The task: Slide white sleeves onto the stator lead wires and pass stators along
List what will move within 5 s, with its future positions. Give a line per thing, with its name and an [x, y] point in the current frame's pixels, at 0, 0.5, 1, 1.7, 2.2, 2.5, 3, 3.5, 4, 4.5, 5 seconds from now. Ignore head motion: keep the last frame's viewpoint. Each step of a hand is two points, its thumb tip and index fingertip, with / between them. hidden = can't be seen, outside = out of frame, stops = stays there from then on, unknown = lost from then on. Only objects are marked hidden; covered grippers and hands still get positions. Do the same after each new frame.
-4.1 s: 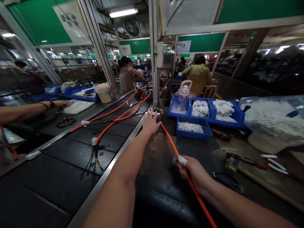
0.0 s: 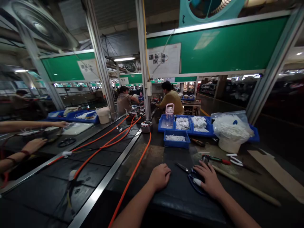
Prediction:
blue-handled snips: [194, 177] [195, 174] [193, 158] [197, 157] stops
left hand: [170, 174]/[171, 174] [170, 171]/[172, 173] [169, 173]/[171, 174] [178, 158]/[182, 157] stops
right hand: [197, 179]/[192, 168] [201, 178]/[194, 166] [193, 161]/[186, 155] [182, 166]/[172, 160] [184, 168]/[173, 163] stops

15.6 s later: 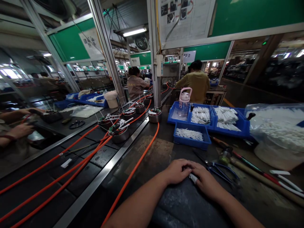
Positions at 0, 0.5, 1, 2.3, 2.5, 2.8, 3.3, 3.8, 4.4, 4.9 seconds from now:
left hand: [192, 171]/[197, 169] [192, 171]/[197, 169] [192, 171]/[196, 169] [192, 171]/[196, 168] [191, 171]/[196, 168] [192, 171]/[196, 168] [188, 167]/[192, 160] [136, 130]/[133, 126] [119, 136]/[115, 134] [129, 117]/[128, 116]
right hand: [197, 180]/[183, 168] [196, 179]/[182, 169] [197, 180]/[183, 169] [198, 180]/[183, 166] [197, 179]/[183, 166] [197, 179]/[183, 167] [194, 174]/[184, 168] [193, 174]/[186, 170] [193, 173]/[186, 169] [192, 170]/[185, 167]

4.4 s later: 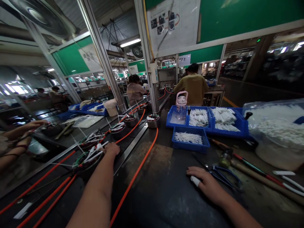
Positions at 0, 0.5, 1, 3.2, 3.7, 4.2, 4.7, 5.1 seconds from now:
stator with orange cable: [142, 111] [140, 111] [138, 113] [118, 145] [126, 158] [181, 180] [184, 173] [188, 176]
left hand: [119, 145]/[116, 143] [127, 126]/[127, 124] [127, 136]/[127, 139] [127, 143]/[122, 142] [131, 153]/[130, 153] [200, 211]/[196, 192] [197, 192]/[192, 179] [197, 193]/[192, 176]

